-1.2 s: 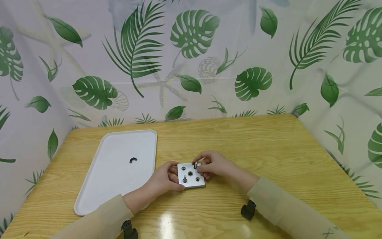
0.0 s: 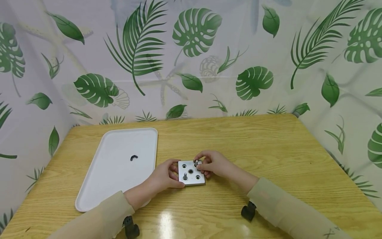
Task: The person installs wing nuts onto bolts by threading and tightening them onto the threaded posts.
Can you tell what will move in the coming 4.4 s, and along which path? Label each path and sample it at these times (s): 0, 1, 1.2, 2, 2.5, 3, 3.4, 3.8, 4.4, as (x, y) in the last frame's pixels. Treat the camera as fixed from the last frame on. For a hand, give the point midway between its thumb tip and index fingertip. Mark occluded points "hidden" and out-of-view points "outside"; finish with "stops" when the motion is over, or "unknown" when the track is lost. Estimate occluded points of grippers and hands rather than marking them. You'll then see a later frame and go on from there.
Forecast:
left hand: (189, 168) (189, 168) (189, 168) (189, 168) (189, 168) (188, 168) (186, 166) (174, 162) (152, 153)
right hand: (202, 161) (201, 161) (202, 161) (204, 164) stops

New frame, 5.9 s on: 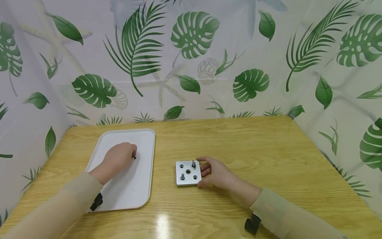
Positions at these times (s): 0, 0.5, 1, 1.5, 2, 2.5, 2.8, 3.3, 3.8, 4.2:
black wing nut: (134, 157) (135, 155) (140, 156) (149, 160) (160, 160) (168, 162) (174, 164) (181, 167) (181, 169) (181, 171)
left hand: (144, 155) (144, 153) (151, 154) (159, 155) (170, 155) (177, 155) (182, 157) (188, 160) (189, 162) (189, 164)

